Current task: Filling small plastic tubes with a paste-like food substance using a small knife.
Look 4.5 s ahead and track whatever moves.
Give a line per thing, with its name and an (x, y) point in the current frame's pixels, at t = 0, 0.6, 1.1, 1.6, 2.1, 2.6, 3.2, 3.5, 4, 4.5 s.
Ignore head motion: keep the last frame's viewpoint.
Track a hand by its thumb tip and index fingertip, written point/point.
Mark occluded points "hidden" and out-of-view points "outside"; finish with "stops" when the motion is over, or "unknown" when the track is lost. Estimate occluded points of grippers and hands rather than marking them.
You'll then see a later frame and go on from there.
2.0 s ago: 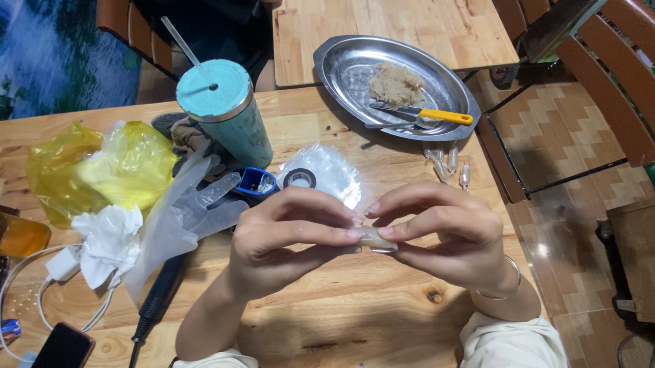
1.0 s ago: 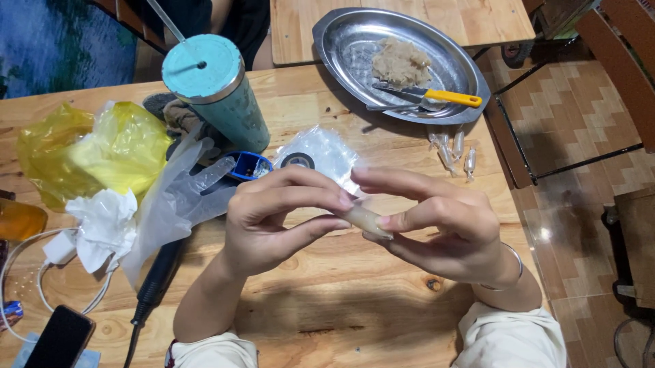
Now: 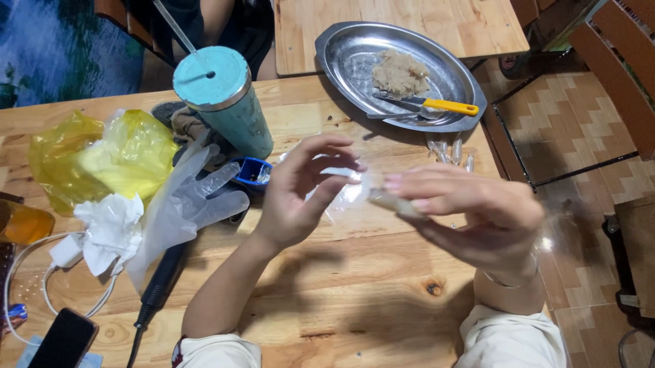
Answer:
plastic-wrapped paste roll: (396, 204) (554, 179) (531, 166) (516, 169) (479, 164) (417, 186) (378, 207) (371, 210) (370, 213) (372, 217)
clear plastic wrapping sheet: hidden hidden hidden hidden hidden (352, 189) (358, 197) (353, 204) (360, 210) (362, 214)
left hand: (343, 180)/(348, 145) (318, 179)/(328, 185) (325, 146)/(317, 150) (318, 147)/(306, 146) (308, 124)/(301, 141) (339, 170)/(333, 160) (338, 201)/(362, 184) (353, 231)/(363, 194) (356, 224)/(356, 198) (354, 231)/(356, 211)
right hand: (404, 223)/(417, 206) (536, 168)/(568, 180) (526, 168)/(564, 175) (512, 173)/(545, 177) (480, 167)/(518, 173) (425, 194)/(445, 188) (388, 223)/(402, 208) (384, 223)/(398, 210) (380, 221)/(394, 210) (377, 229)/(398, 221)

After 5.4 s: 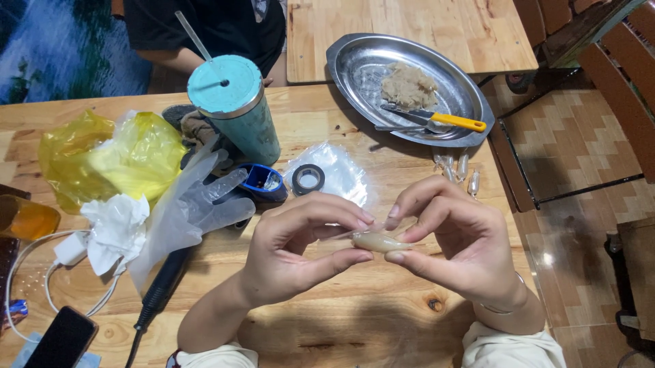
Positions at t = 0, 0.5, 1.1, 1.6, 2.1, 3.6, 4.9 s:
plastic-wrapped paste roll: (379, 242) (378, 240) (383, 247) (380, 250) (377, 248) (364, 233) (365, 236)
clear plastic wrapping sheet: (368, 238) (372, 240) (376, 251) (373, 254) (373, 253) (374, 230) (375, 236)
left hand: (364, 261)/(360, 227) (364, 259)/(360, 234) (362, 260)/(370, 242) (355, 263)/(367, 248) (355, 259)/(365, 254) (339, 255)/(356, 247) (351, 263)/(349, 246)
right hand: (392, 256)/(409, 244) (393, 252)/(408, 237) (381, 260)/(378, 170) (386, 267)/(391, 254) (387, 265)/(406, 273) (372, 236)/(382, 243) (408, 292)/(410, 303)

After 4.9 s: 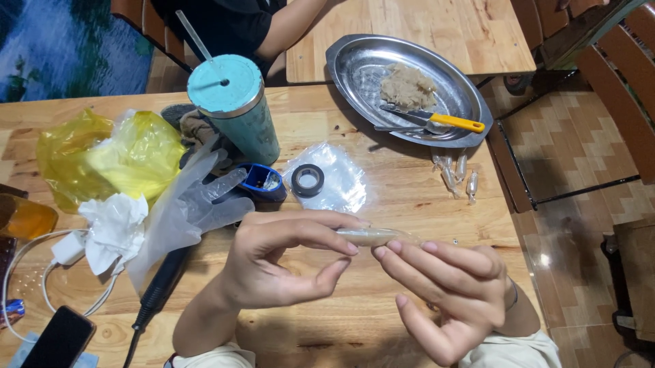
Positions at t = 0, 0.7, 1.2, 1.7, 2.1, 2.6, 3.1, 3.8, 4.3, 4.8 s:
plastic-wrapped paste roll: (366, 237) (360, 235) (362, 250) (358, 245) (356, 244) (361, 241) (363, 248) (368, 241) (376, 239) (362, 246)
clear plastic wrapping sheet: (377, 237) (367, 236) (356, 250) (352, 245) (350, 243) (346, 237) (348, 244) (363, 241) (371, 239) (359, 246)
left hand: (352, 264)/(350, 247) (349, 253)/(340, 251) (354, 268)/(346, 233) (353, 257)/(360, 237) (349, 256)/(356, 232) (352, 238)/(358, 222) (363, 275)/(363, 230) (359, 259)/(362, 233) (351, 252)/(359, 237) (346, 252)/(360, 236)
right hand: (409, 293)/(412, 305) (403, 268)/(410, 209) (392, 261)/(395, 238) (377, 257)/(374, 235) (386, 253)/(379, 239) (393, 257)/(382, 249) (394, 258)/(384, 267) (379, 255)/(382, 228) (387, 257)/(386, 220) (398, 254)/(383, 239)

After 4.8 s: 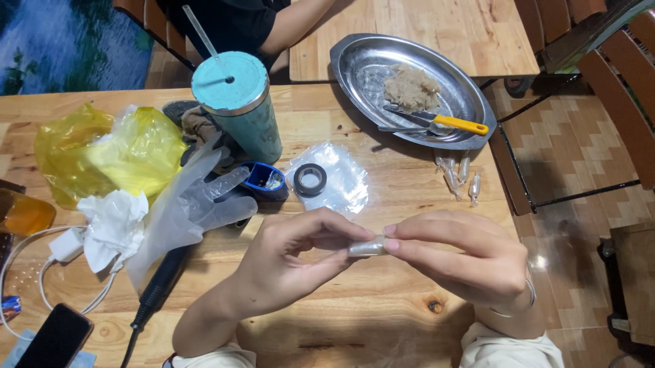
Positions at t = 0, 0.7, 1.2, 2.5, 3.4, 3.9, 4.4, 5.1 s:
plastic-wrapped paste roll: (368, 247) (366, 232) (367, 238) (363, 239) (368, 242) (367, 246) (365, 252) (356, 221)
clear plastic wrapping sheet: (365, 247) (358, 231) (362, 239) (356, 239) (368, 242) (372, 246) (368, 252) (356, 221)
left hand: (352, 253)/(365, 237) (357, 251)/(354, 215) (355, 256)/(357, 228) (357, 259)/(358, 229) (352, 254)/(343, 245) (337, 241)/(340, 246) (340, 244)/(337, 253) (330, 215)/(331, 234)
right hand: (405, 257)/(389, 242) (382, 242)/(385, 218) (377, 255)/(387, 224) (399, 254)/(386, 237) (387, 245)/(386, 230) (388, 260)/(371, 245) (391, 257)/(378, 272) (383, 219)/(378, 229)

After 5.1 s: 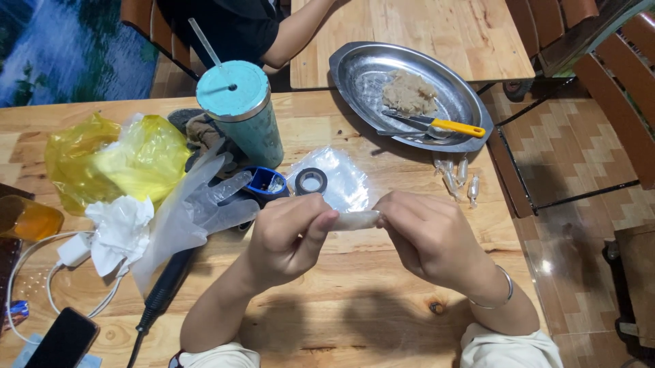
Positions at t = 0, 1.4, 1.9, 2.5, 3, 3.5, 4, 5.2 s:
plastic-wrapped paste roll: (355, 220) hidden (425, 210) (411, 222) (394, 218) (409, 307) (427, 290) (364, 275)
clear plastic wrapping sheet: (355, 220) hidden (425, 210) (411, 222) (394, 218) (409, 307) (427, 290) (364, 275)
left hand: (330, 213)/(331, 233) (362, 351)/(334, 349) (378, 289)/(368, 202) (383, 241)/(380, 243) (371, 198)/(359, 236) (413, 284)/(370, 285) (409, 269)/(373, 301) (363, 281)/(383, 256)
right hand: (382, 217)/(377, 228) (361, 361)/(345, 347) (464, 212)/(432, 192) (448, 223)/(421, 209) (419, 223)/(423, 217) (430, 329)/(430, 311) (461, 300)/(452, 281) (380, 253)/(370, 280)

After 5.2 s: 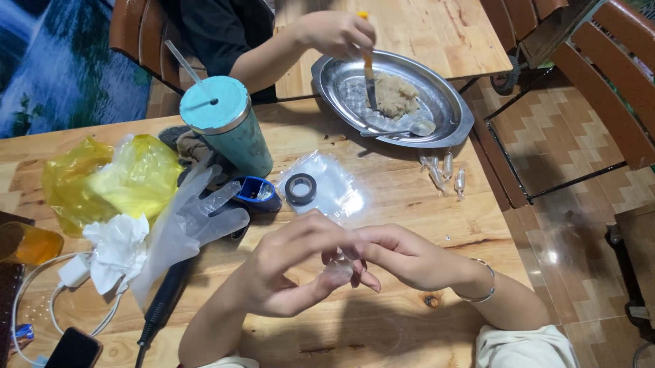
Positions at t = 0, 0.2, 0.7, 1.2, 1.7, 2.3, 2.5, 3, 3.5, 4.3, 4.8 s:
plastic-wrapped paste roll: (341, 268) (345, 247) (353, 206) (362, 188) (357, 200) (345, 227) (346, 242) (351, 254) (377, 250) (384, 249) (385, 243)
clear plastic wrapping sheet: (341, 268) (345, 247) (353, 206) (362, 188) (357, 200) (351, 229) (351, 244) (351, 254) (378, 247) (386, 246) (386, 241)
left hand: (337, 272)/(353, 247) (334, 269)/(364, 258) (325, 194)/(356, 186) (354, 173)/(367, 193) (347, 187)/(357, 212) (312, 214)/(345, 212) (326, 233)/(341, 211) (369, 267)/(350, 214) (359, 293)/(374, 283) (367, 309)/(382, 289) (366, 303)/(378, 285)
right hand: (357, 247)/(352, 275) (360, 244)/(359, 273) (375, 210)/(371, 203) (388, 194)/(385, 194) (382, 205)/(379, 198) (368, 272)/(374, 221) (396, 276)/(389, 216) (370, 248)/(362, 238) (388, 218)/(385, 222) (397, 216)/(394, 220) (399, 209)/(396, 213)

